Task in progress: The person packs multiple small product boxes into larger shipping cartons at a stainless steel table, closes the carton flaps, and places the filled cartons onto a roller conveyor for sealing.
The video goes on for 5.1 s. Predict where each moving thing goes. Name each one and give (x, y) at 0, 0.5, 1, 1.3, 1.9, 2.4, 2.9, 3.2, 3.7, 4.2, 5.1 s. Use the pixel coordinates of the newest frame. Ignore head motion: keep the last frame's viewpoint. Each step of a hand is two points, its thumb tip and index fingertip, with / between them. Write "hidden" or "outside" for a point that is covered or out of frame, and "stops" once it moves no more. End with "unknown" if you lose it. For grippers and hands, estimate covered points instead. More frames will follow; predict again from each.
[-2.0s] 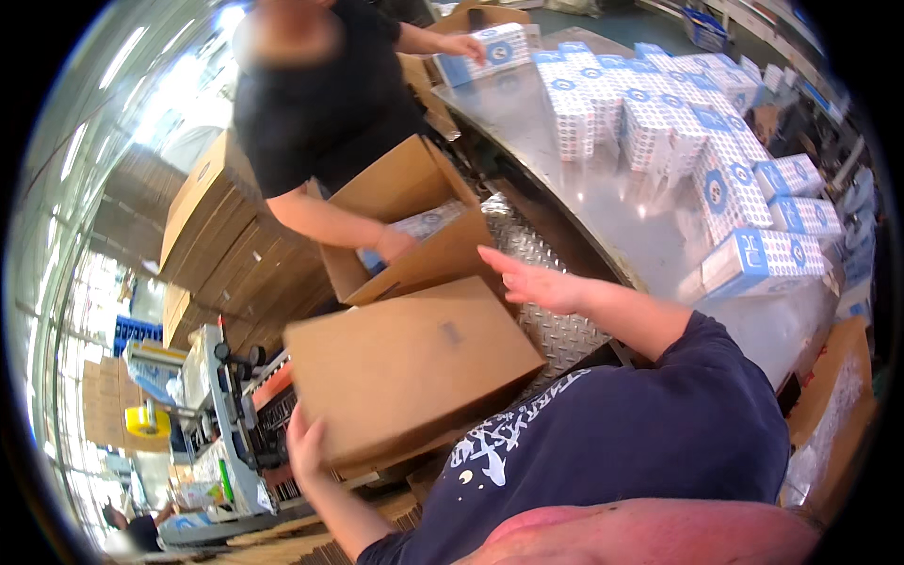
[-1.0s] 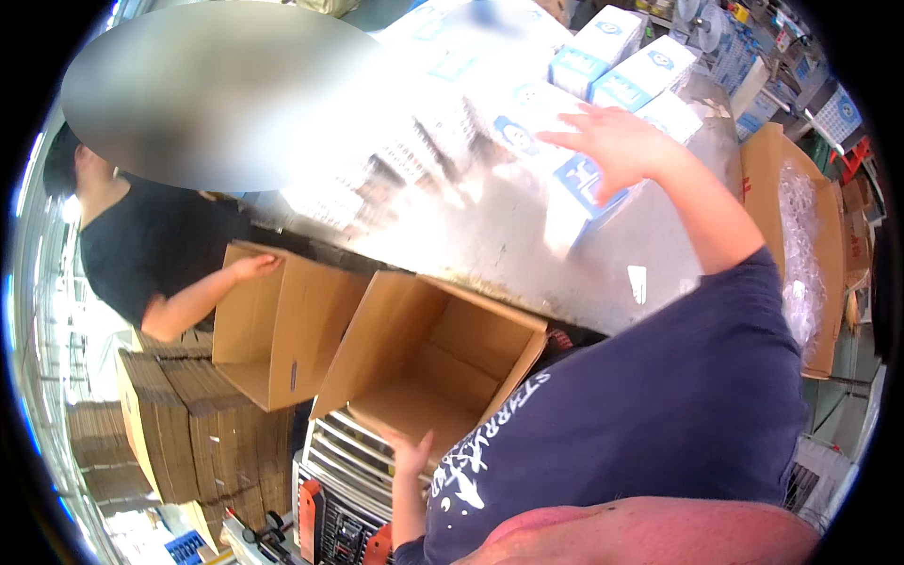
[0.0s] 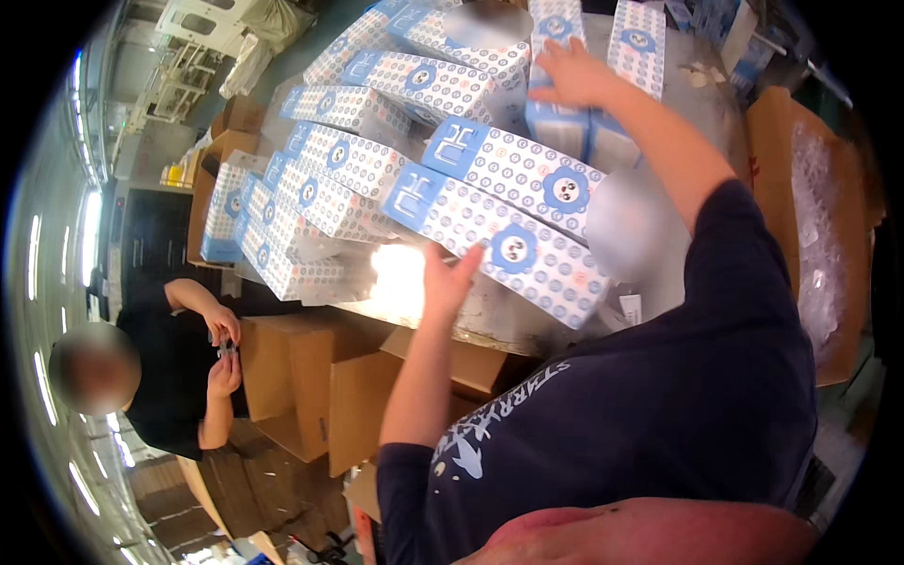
three blue and white product packs: (516, 198) (559, 258) (461, 297) (376, 363) (454, 441) (462, 438) (475, 388) (485, 391) (501, 395) (517, 382) (497, 374)
left hand: (476, 247)/(450, 239) (482, 286)/(484, 266) (463, 382)/(456, 343) (432, 413)/(408, 376) (426, 447)/(418, 429) (497, 459)/(466, 430) (518, 391)/(492, 368) (531, 355)/(516, 345) (470, 385)/(458, 365) (467, 370)/(468, 370) (505, 384)/(476, 357)
right hand: (535, 96)/(538, 61) (647, 229)/(638, 206) (601, 312)/(558, 226) (531, 364)/(480, 299) (511, 415)/(488, 392) (753, 171)/(748, 154) (768, 234)/(772, 235) (775, 242)/(778, 243) (785, 256)/(789, 256) (789, 259)/(792, 259) (800, 187)/(790, 168)

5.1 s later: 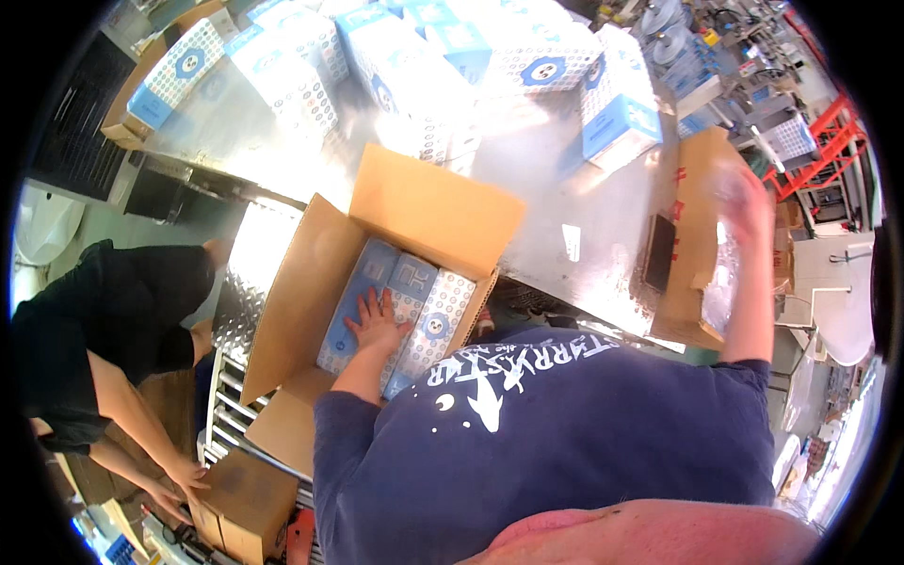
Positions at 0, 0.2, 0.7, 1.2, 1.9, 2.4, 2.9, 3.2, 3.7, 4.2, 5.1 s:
brown cardboard shipping carton: (379, 304) (379, 304) (379, 304) (379, 304) (379, 304) (379, 304) (379, 304) (379, 304) (379, 304) (379, 304) (335, 381)
three blue and white product packs: (400, 314) (350, 357) (350, 357) (350, 357) (350, 357) (350, 357) (350, 357) (350, 357) hidden hidden hidden
clear plastic piece: (732, 184) (474, 212) (344, 316) (366, 315) hidden hidden hidden hidden hidden hidden hidden
three blue and white product packs: hidden hidden hidden hidden (470, 89) (452, 82) (501, 167) (335, 196) (315, 390) (328, 396) (336, 386)
left hand: (408, 325)/(381, 289) (411, 297)/(397, 270) (334, 330)/(334, 314) (316, 285)/(300, 257) (430, 160)/(383, 109) (391, 116)/(363, 113) (441, 191)/(429, 170) (156, 308)/(142, 200) (264, 394)/(231, 375) (345, 454)/(312, 416) (378, 467)/(348, 435)
right hand: (734, 181)/(726, 171) (491, 174)/(475, 173) (347, 292)/(341, 281) (382, 255)/(351, 239) (638, 113)/(638, 73) (482, 60)/(493, 24) (569, 123)/(545, 126) (531, 181)/(487, 123) (358, 339)/(338, 311) (347, 366)/(292, 349) (366, 349)/(328, 337)

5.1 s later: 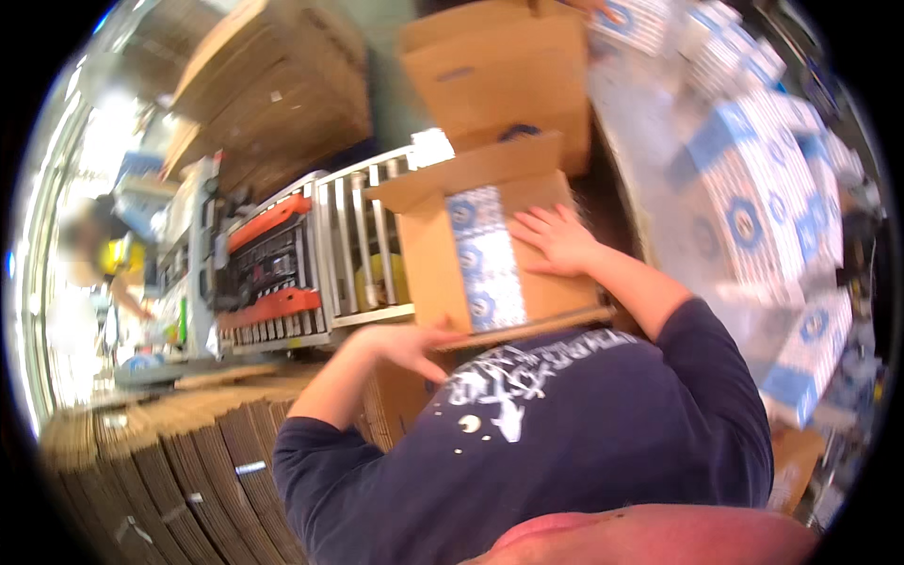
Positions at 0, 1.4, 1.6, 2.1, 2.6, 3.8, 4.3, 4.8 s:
brown cardboard shipping carton: (492, 254) (280, 222) (271, 229) (249, 242) (246, 269) hidden hidden hidden
brown cardboard shipping carton: hidden hidden hidden (399, 362) (408, 390) (418, 389) (373, 334) (489, 207)
left hand: (441, 332)/(447, 292) (284, 214)/(275, 212) (266, 222)/(262, 220) (291, 257)/(266, 244) (409, 420)/(381, 404) (402, 422)/(389, 402) (347, 320)/(365, 281) (412, 188)/(370, 148)
right hand: (534, 265)/(521, 228) (321, 191)/(334, 167) (300, 196)/(311, 174) (462, 328)/(471, 328) (474, 301)/(473, 293) (520, 325)/(520, 318) (424, 279)/(391, 253) (604, 208)/(614, 183)

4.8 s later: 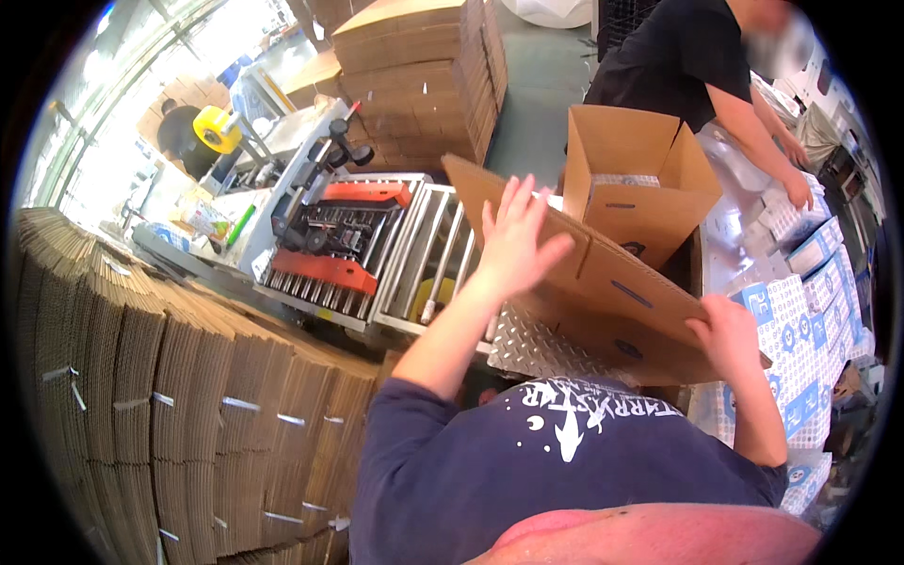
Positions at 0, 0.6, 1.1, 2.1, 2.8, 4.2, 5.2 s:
brown cardboard shipping carton: (600, 290) (578, 272) (549, 259) (520, 273) (575, 308) (616, 313) (616, 313)
three blue and white product packs: hidden hidden hidden hidden (751, 394) (764, 353) (571, 347)
left hand: (568, 245)/(553, 196) (477, 227)/(462, 171) (462, 319)/(501, 303) (395, 287)/(400, 277) (476, 307)/(468, 263) (718, 335)/(733, 317) (574, 320)/(596, 294)
right hand: (695, 325)/(711, 309) (681, 265)/(668, 249) (595, 300)/(587, 280) (642, 277)/(624, 277) (640, 356)/(658, 337) (764, 435)/(775, 407) (758, 545)/(760, 548)

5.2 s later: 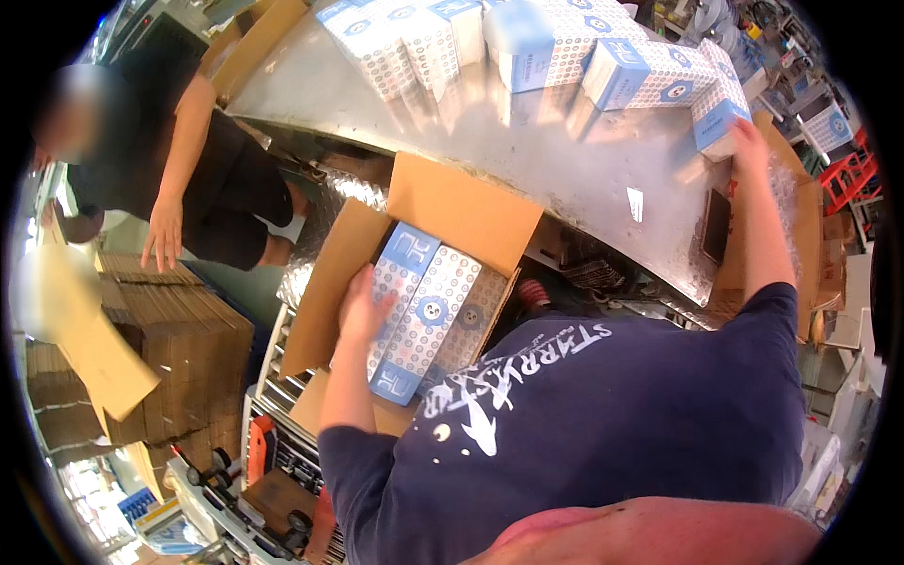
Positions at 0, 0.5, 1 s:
three blue and white product packs: (431, 318) (399, 319) (400, 330)
left hand: (402, 310)/(380, 278) (432, 340)/(400, 294) (413, 344)/(404, 320)
right hand: (719, 126)/(723, 121) (735, 243)/(736, 250) (756, 238)/(758, 244)

